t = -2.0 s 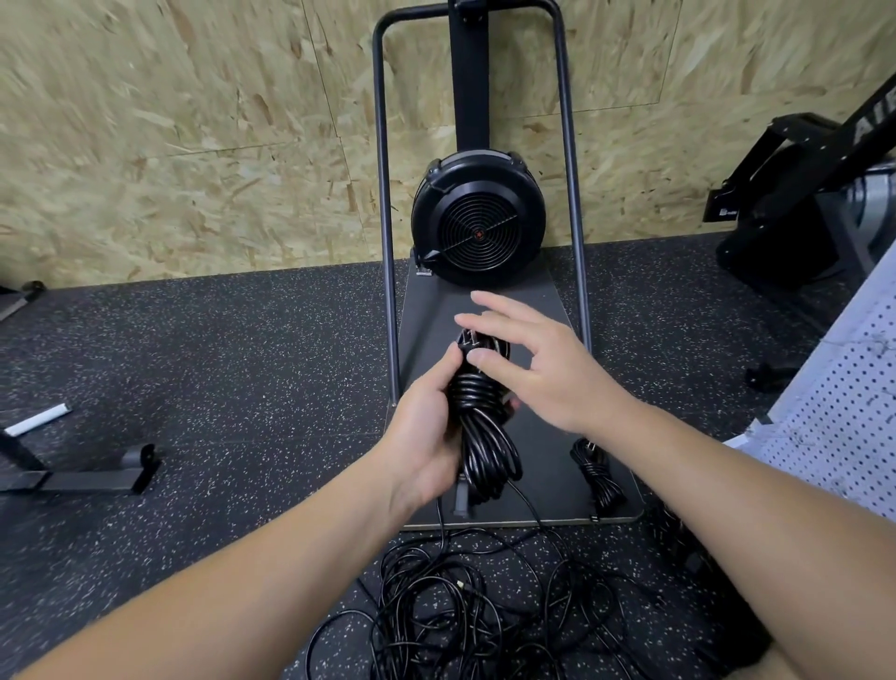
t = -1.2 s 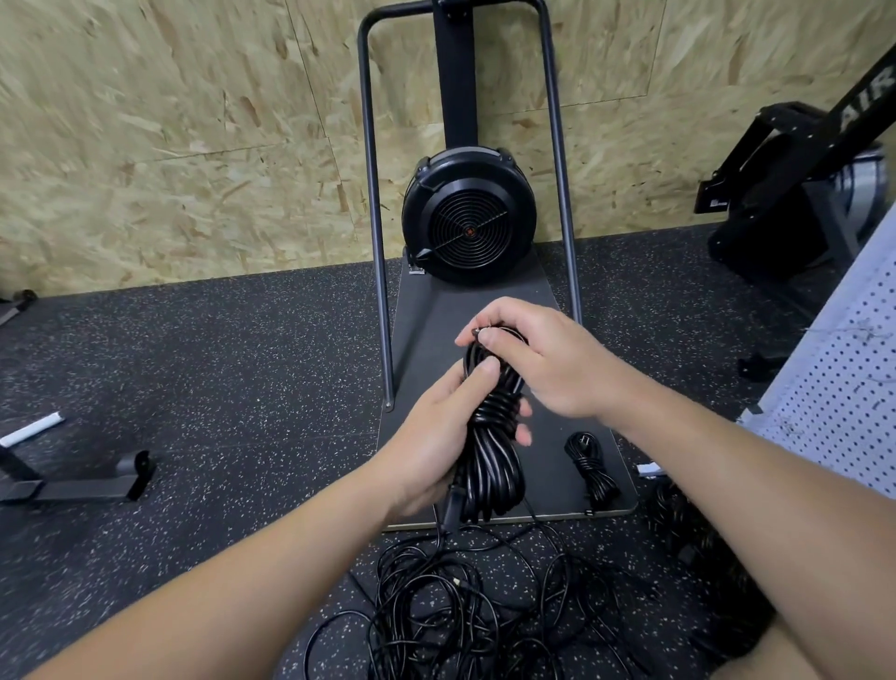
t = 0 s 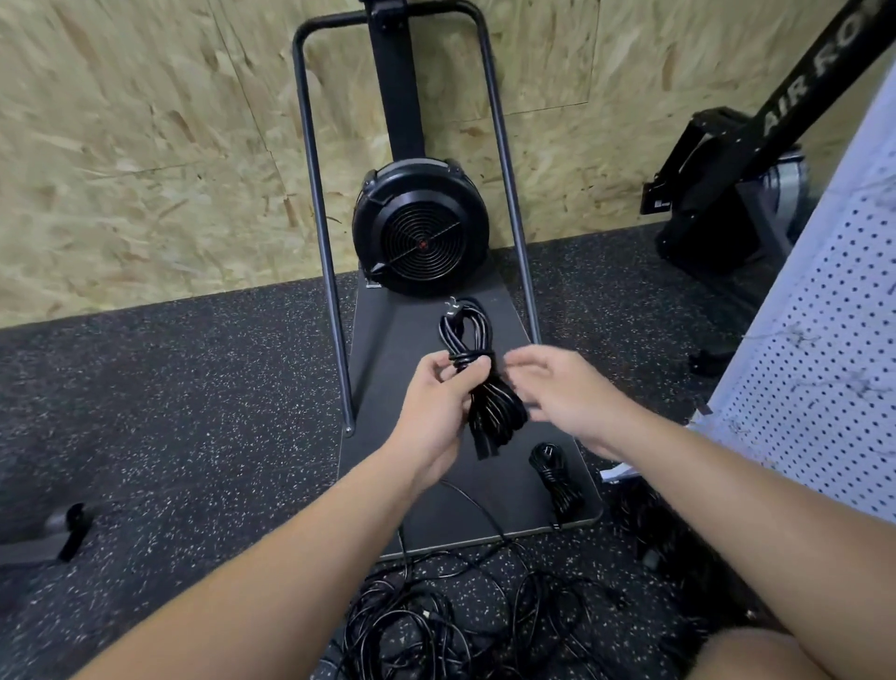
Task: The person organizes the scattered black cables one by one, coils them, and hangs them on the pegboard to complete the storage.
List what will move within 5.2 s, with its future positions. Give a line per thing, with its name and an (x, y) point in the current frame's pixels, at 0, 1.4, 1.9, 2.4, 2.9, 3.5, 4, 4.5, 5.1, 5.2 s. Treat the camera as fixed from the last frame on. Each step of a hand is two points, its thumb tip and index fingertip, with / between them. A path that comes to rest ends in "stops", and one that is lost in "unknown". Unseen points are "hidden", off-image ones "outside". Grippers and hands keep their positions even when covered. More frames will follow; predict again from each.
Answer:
coiled black power cable bundle: (480, 379) (521, 492) stops
long loose black power cable: hidden hidden (432, 642) (429, 582) (375, 488) (414, 453) (403, 454) (412, 441) (429, 439) (430, 439)
left hand: (487, 367)/(471, 361) (477, 512)/(479, 506) (423, 646)/(432, 623) (430, 583)/(433, 567) (327, 370)/(329, 371) (396, 518)/(403, 499) (402, 406)/(392, 427) (373, 371)/(386, 370) (417, 479)/(445, 469) (433, 476)/(440, 480)
right hand: (509, 365)/(500, 355) (499, 529)/(496, 520) (452, 649)/(456, 614) (443, 599)/(436, 579) (386, 567)/(385, 555) (442, 345)/(437, 345) (444, 422)/(429, 397) (413, 475)/(404, 490) (465, 326)/(451, 334) (469, 322)/(458, 331)

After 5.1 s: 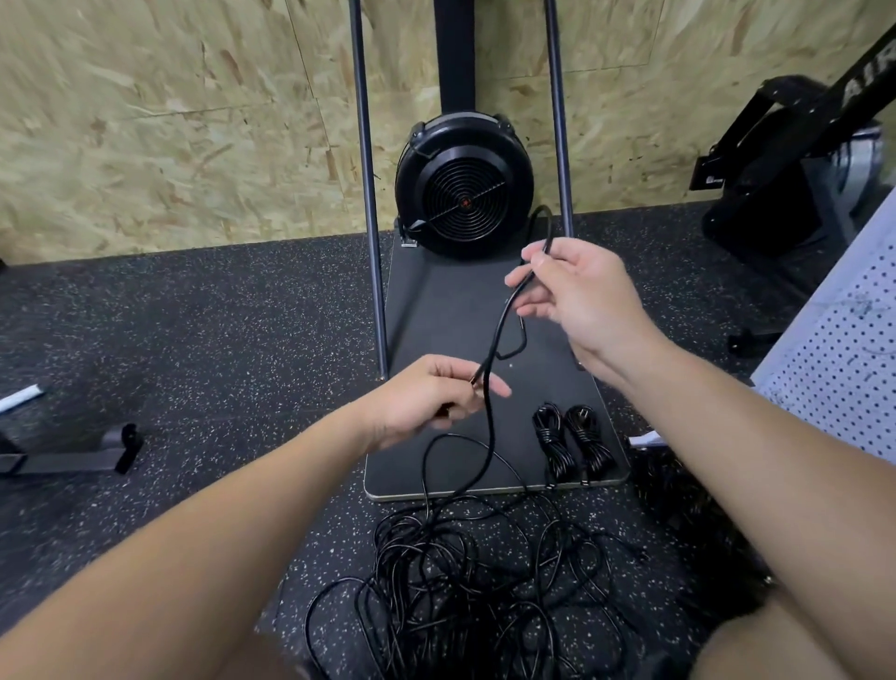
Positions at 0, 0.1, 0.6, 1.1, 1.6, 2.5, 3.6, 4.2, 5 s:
long loose black power cable: (490, 367) (491, 368) (482, 387) (476, 380) (479, 383) (488, 395) (457, 402) (446, 382) (456, 405)
left hand: (473, 406)/(501, 400) (489, 404)/(496, 408) (470, 321)/(469, 345) (467, 331)/(477, 372) (479, 365)/(469, 386) (445, 343)/(464, 332) (456, 333)/(461, 351) (420, 299)/(433, 310) (453, 337)/(456, 358)
right hand: (537, 258)/(523, 265) (542, 255)/(529, 264) (473, 414)/(472, 422) (520, 276)/(507, 292) (515, 305)/(502, 317) (479, 328)/(473, 346) (495, 426)/(475, 414) (438, 414)/(433, 429) (508, 325)/(491, 333)

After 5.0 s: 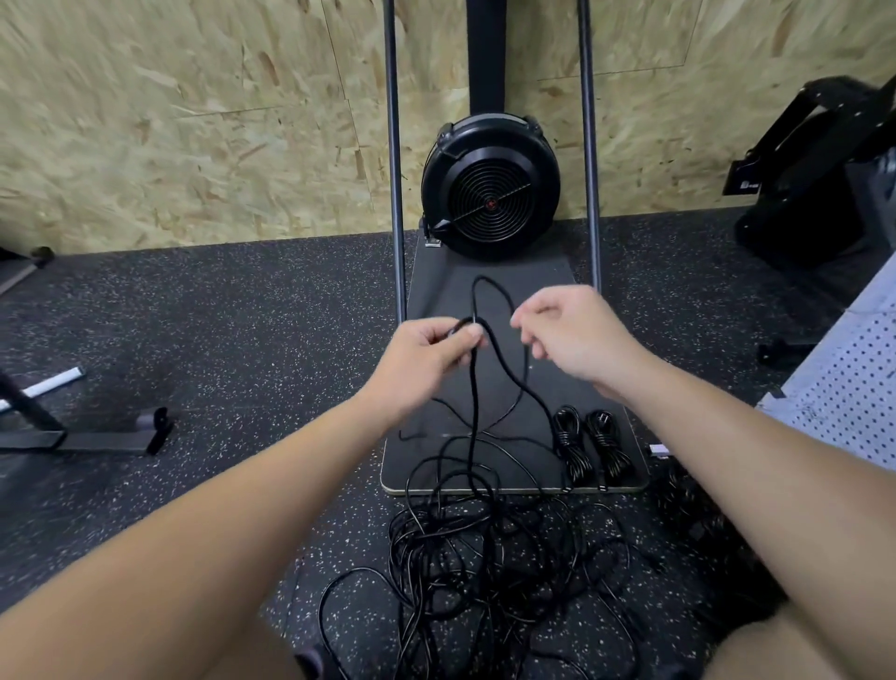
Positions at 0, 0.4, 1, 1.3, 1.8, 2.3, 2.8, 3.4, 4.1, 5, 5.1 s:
long loose black power cable: (476, 400) (471, 386) (505, 398) (490, 403) (500, 381) (522, 381) (502, 384) (486, 386) (520, 387) (484, 393) (483, 395)
left hand: (476, 332)/(477, 354) (456, 295)/(471, 311) (498, 382)/(511, 379) (475, 328)/(482, 349) (452, 296)/(470, 304) (507, 384)/(511, 376) (505, 394)/(494, 405) (458, 302)/(472, 314) (505, 392)/(509, 391) (477, 315)/(485, 339) (470, 309)/(482, 329)
right hand: (531, 322)/(513, 330) (473, 410)/(471, 421) (540, 267)/(515, 274) (516, 334)/(512, 346) (504, 385)/(491, 390) (536, 259)/(522, 257) (521, 293)/(508, 280) (483, 403)/(490, 403) (559, 250)/(551, 265) (493, 449)/(481, 439) (487, 445)/(483, 453)

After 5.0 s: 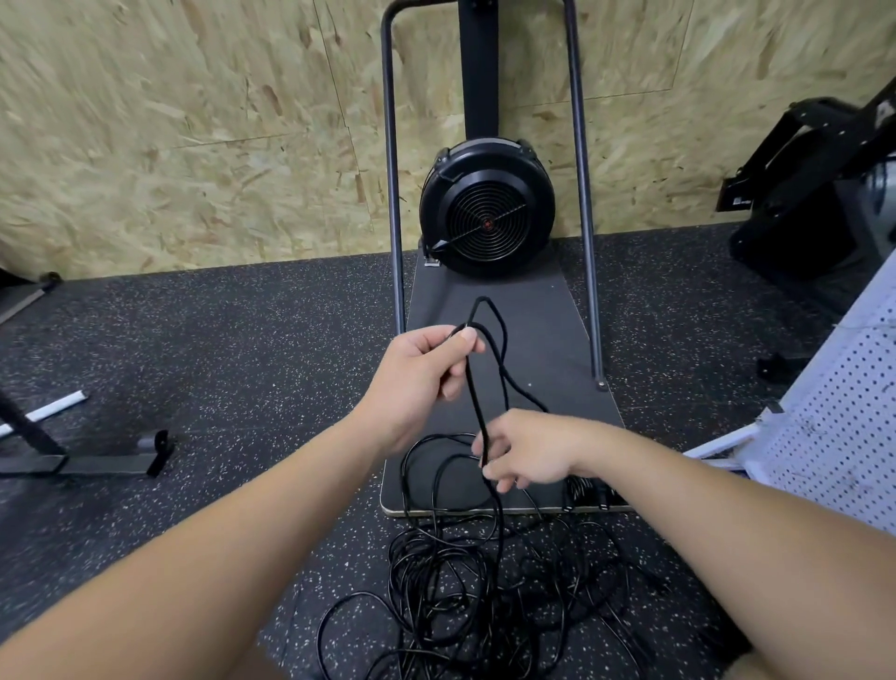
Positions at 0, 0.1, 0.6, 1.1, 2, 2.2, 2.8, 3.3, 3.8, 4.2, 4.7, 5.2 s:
long loose black power cable: (479, 414) (478, 415) (502, 402) (527, 408) (487, 399) (506, 412) (488, 420) (466, 389) (475, 404) (459, 408) (449, 410) (482, 411)
left hand: (470, 337)/(478, 360) (463, 331)/(475, 350) (438, 328)/(463, 341) (511, 397)/(523, 390) (423, 304)/(445, 316) (453, 350)/(463, 359) (467, 359)/(473, 383) (424, 307)/(442, 331) (468, 404)/(479, 385) (451, 360)/(450, 371) (427, 316)/(432, 340) (437, 381)/(448, 339)
right hand: (489, 469)/(477, 459) (483, 465)/(480, 473) (506, 300)/(492, 312) (546, 260)/(527, 263) (492, 416)/(487, 436) (500, 349)/(493, 346) (489, 341)/(476, 336) (472, 401)/(473, 416) (461, 300)/(454, 306) (478, 331)/(472, 332) (455, 467)/(466, 485) (475, 337)/(465, 362)

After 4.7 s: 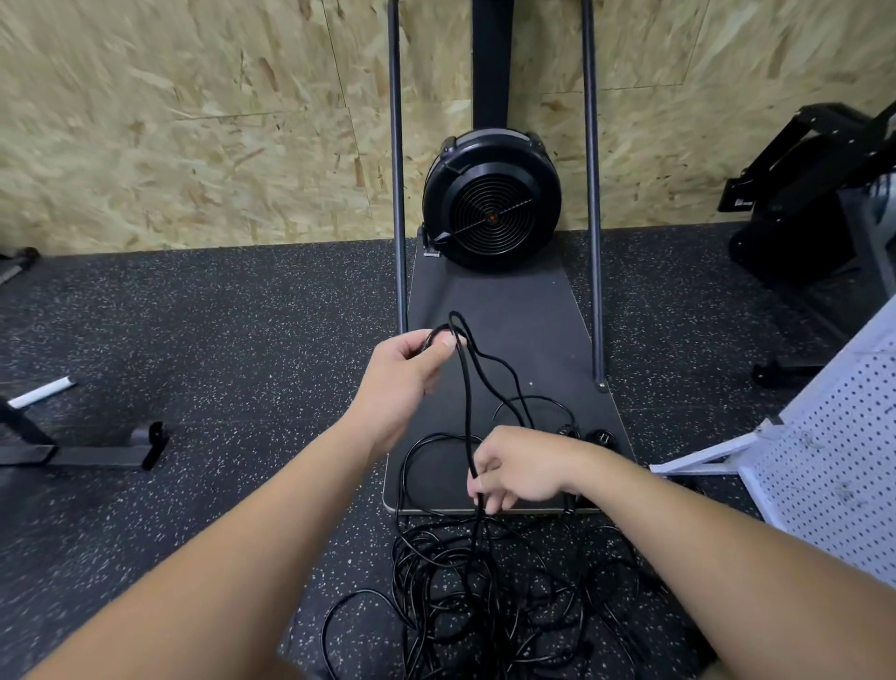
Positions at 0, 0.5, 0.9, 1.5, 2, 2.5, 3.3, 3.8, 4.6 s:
long loose black power cable: (469, 428) (504, 432) (513, 430) (488, 431) (486, 415) (506, 425) (494, 437) (528, 425) (500, 422)
left hand: (452, 334)/(453, 355) (458, 399)/(470, 356) (512, 446)/(504, 457) (468, 333)/(479, 358) (423, 334)/(450, 351) (513, 432)/(527, 429) (472, 341)/(482, 372) (508, 432)/(519, 422) (485, 378)/(495, 375)
right hand: (473, 484)/(483, 501) (500, 357)/(488, 382) (543, 279)/(523, 302) (493, 472)/(493, 454) (486, 414)/(497, 427) (536, 303)/(525, 327) (495, 396)/(498, 412) (552, 301)/(537, 311) (559, 317)/(548, 311)

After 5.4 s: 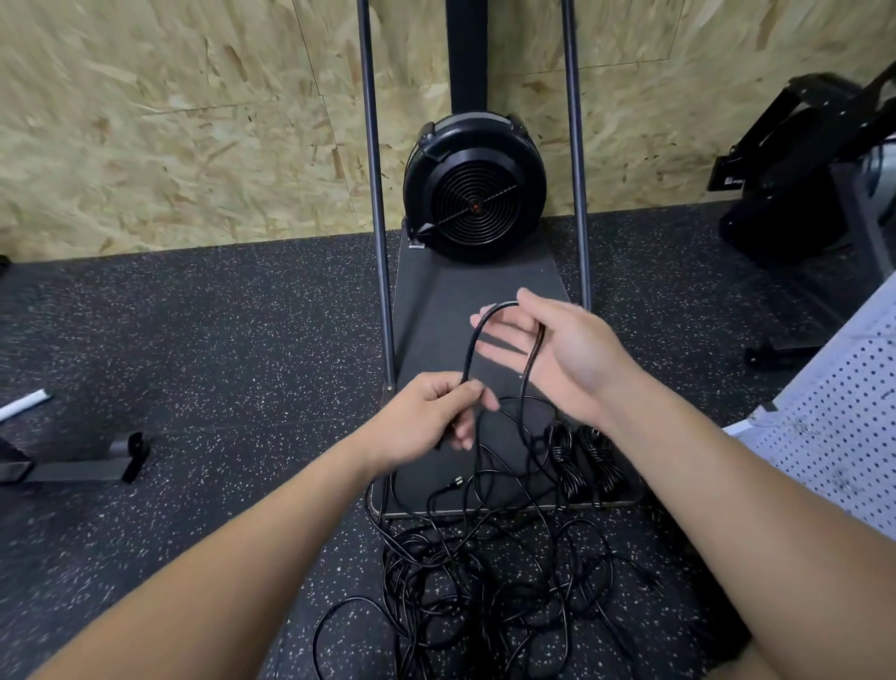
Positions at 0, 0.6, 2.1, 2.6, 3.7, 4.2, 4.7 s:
long loose black power cable: (483, 428) (488, 436) (491, 429) (485, 417) (496, 394) (494, 394) (439, 398)
left hand: (475, 384)/(486, 410) (485, 346)/(491, 379) (433, 363)/(434, 362) (492, 389)/(490, 407) (528, 417)/(531, 427) (514, 378)/(519, 414) (450, 328)/(461, 346)
right hand: (516, 298)/(498, 323) (513, 309)/(474, 345) (502, 401)/(512, 415) (513, 312)/(510, 329) (527, 276)/(545, 311) (528, 278)/(526, 317) (483, 433)/(446, 411)

